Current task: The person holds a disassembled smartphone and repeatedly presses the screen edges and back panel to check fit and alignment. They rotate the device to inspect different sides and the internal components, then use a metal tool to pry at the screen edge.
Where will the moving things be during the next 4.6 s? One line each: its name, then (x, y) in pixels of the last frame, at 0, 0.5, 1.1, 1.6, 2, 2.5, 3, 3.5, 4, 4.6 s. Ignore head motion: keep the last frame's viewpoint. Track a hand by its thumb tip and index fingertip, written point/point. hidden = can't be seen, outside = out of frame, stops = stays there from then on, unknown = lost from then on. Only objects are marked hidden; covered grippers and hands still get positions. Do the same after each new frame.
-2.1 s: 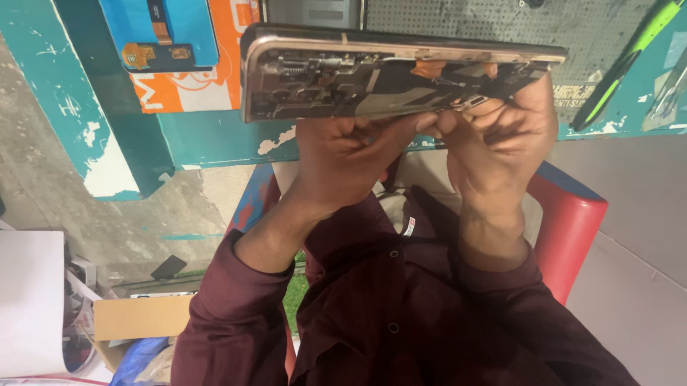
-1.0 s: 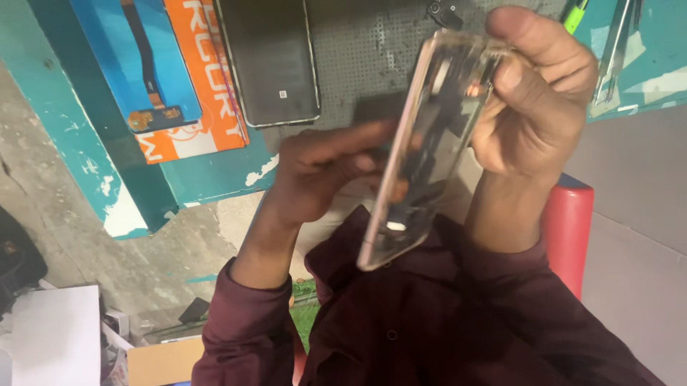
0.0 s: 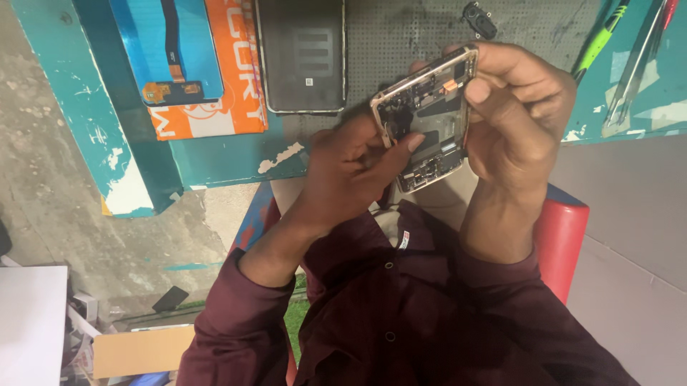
disassembled rose-gold smartphone: (427, 124) (442, 139) (436, 161) (438, 168) (438, 162) (437, 165) (435, 160) stops
left hand: (414, 142)/(415, 116) (422, 166)/(424, 135) (415, 174)/(425, 146) (419, 185)/(427, 148) (418, 179)/(427, 147) (418, 184)/(427, 147) (413, 177)/(422, 146) stops
right hand: (478, 80)/(463, 51) (493, 124)/(483, 83) (487, 151)/(480, 122) (482, 158)/(475, 127) (491, 155)/(479, 122) (493, 156)/(477, 127) (487, 148)/(474, 123) (491, 149)/(476, 121) stops

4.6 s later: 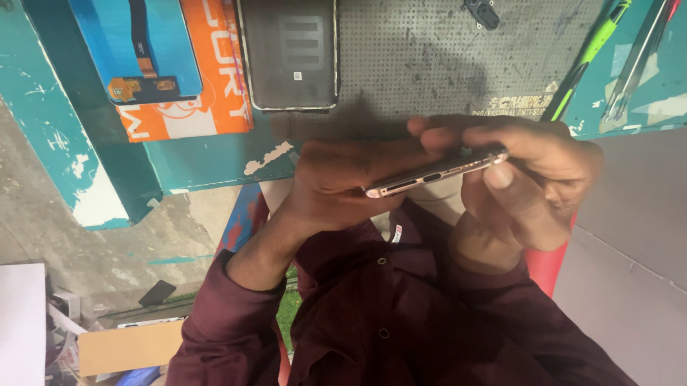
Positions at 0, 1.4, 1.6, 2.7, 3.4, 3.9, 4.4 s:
disassembled rose-gold smartphone: (435, 172) (494, 82) (437, 85) (468, 95) (473, 110) stops
left hand: (412, 185)/(424, 154) (395, 210)/(397, 89) (333, 142)/(343, 72) (409, 173)/(372, 99) (397, 157)/(364, 113) (387, 152)/(368, 114) (385, 156)/(364, 114)
right hand: (502, 163)/(488, 133) (585, 72)/(565, 48) (499, 129)/(535, 71) (459, 163)/(530, 81) (447, 184)/(531, 102) (445, 184)/(537, 112) (440, 185)/(531, 116)

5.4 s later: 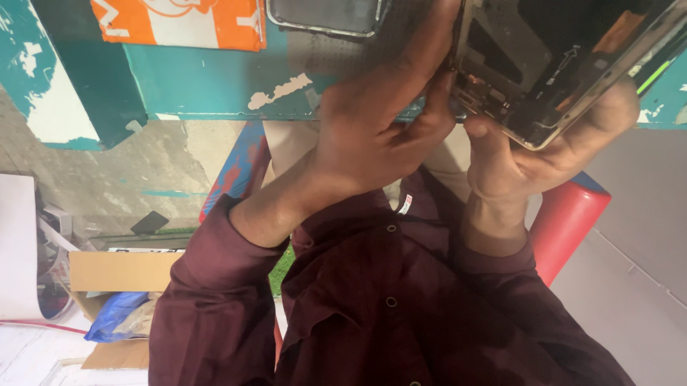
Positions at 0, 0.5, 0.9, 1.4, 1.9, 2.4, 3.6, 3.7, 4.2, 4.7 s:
disassembled rose-gold smartphone: (558, 41) (555, 42) (553, 44) (542, 44) (546, 47) (509, 32) (554, 94) (558, 96) (566, 105) (567, 109)
left hand: (446, 79)/outside (425, 88)/(439, 7) (431, 81)/outside (430, 78)/(436, 2) (423, 90)/(438, 10) (249, 21)/(429, 8) (474, 133)/(495, 80) (473, 128)/(497, 82) (476, 136)/(522, 86) (480, 140)/(519, 98)
right hand: (462, 129)/(579, 75) (464, 131)/(584, 75) (455, 134)/(587, 83) (448, 128)/(563, 85) (462, 129)/(589, 70) outside/(625, 46) (615, 71)/(655, 73) (624, 72)/(663, 73) (615, 72)/(684, 62) (618, 80)/(682, 56)

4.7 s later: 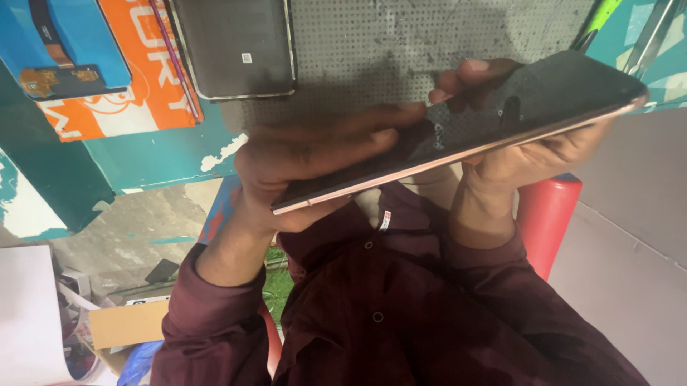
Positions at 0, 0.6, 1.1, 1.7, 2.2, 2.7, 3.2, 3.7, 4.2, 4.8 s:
disassembled rose-gold smartphone: (453, 133) (454, 138) (454, 132) (451, 132) (451, 133) (452, 134) (454, 134) (452, 146) (458, 144) (457, 149)
left hand: (374, 178)/(387, 141) (376, 183)/(387, 149) (371, 172)/(387, 137) (378, 169)/(390, 134) (374, 173)/(388, 138) (377, 174)/(387, 141) (377, 177)/(389, 140) (373, 186)/(376, 151) (382, 183)/(388, 149) (381, 184)/(388, 147)
right hand: (506, 92)/(562, 58) (578, 101)/(507, 85) (505, 92)/(521, 76) (507, 82)/(547, 67) (510, 100)/(543, 73) (513, 106)/(543, 77) (531, 95)/(540, 69) (594, 144)/(552, 59) (556, 154)/(553, 69) (542, 136)/(550, 81)

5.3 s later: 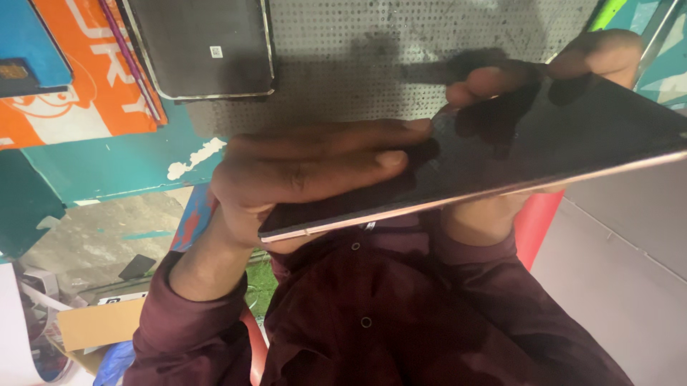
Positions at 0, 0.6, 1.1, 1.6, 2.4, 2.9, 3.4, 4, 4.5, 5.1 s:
disassembled rose-gold smartphone: (467, 159) (466, 162) (468, 168) (468, 170) (464, 176) (470, 177) (475, 179) (471, 178) (467, 176) (470, 167)
left hand: (356, 200)/(394, 172) (361, 202)/(386, 167) (357, 200)/(388, 174) (361, 199)/(389, 173) (353, 198)/(386, 173) (367, 209)/(389, 179) (366, 208)/(389, 180) (368, 210)/(386, 178) (364, 213)/(386, 179) (369, 201)/(387, 166)
right hand: (580, 137)/(564, 79) (598, 123)/(563, 83) (579, 152)/(570, 79) (586, 150)/(564, 76) (603, 145)/(562, 83) (595, 161)/(561, 102) (601, 164)/(563, 100) (593, 161)/(561, 95) (594, 172)/(561, 95) (582, 172)/(559, 86)

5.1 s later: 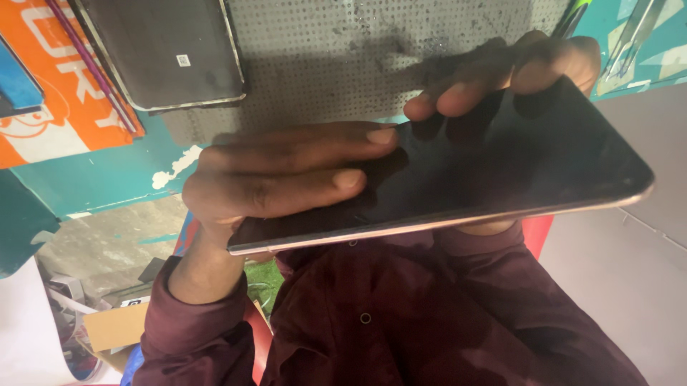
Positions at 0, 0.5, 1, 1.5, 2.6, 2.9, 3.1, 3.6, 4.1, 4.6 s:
disassembled rose-gold smartphone: (438, 172) (439, 171) (438, 171) (440, 166) (416, 135) (403, 121) (401, 113) (397, 110) (402, 124) (395, 130)
left hand: (335, 210)/(353, 173) (333, 211)/(351, 174) (334, 213)/(352, 175) (333, 200)/(351, 173) (355, 197)/(359, 133) (360, 240)/(354, 121) (350, 243)/(349, 122) (360, 182)/(349, 114) (358, 175)/(351, 140) (353, 176)/(347, 137)
right hand: (559, 171)/(527, 84) (557, 176)/(529, 85) (580, 152)/(533, 75) (567, 143)/(532, 62) (521, 94)/(536, 11) (489, 76)/(516, 2) (487, 65)/(530, 20) (478, 73)/(518, 43) (453, 87)/(484, 69) (444, 79)/(476, 75)

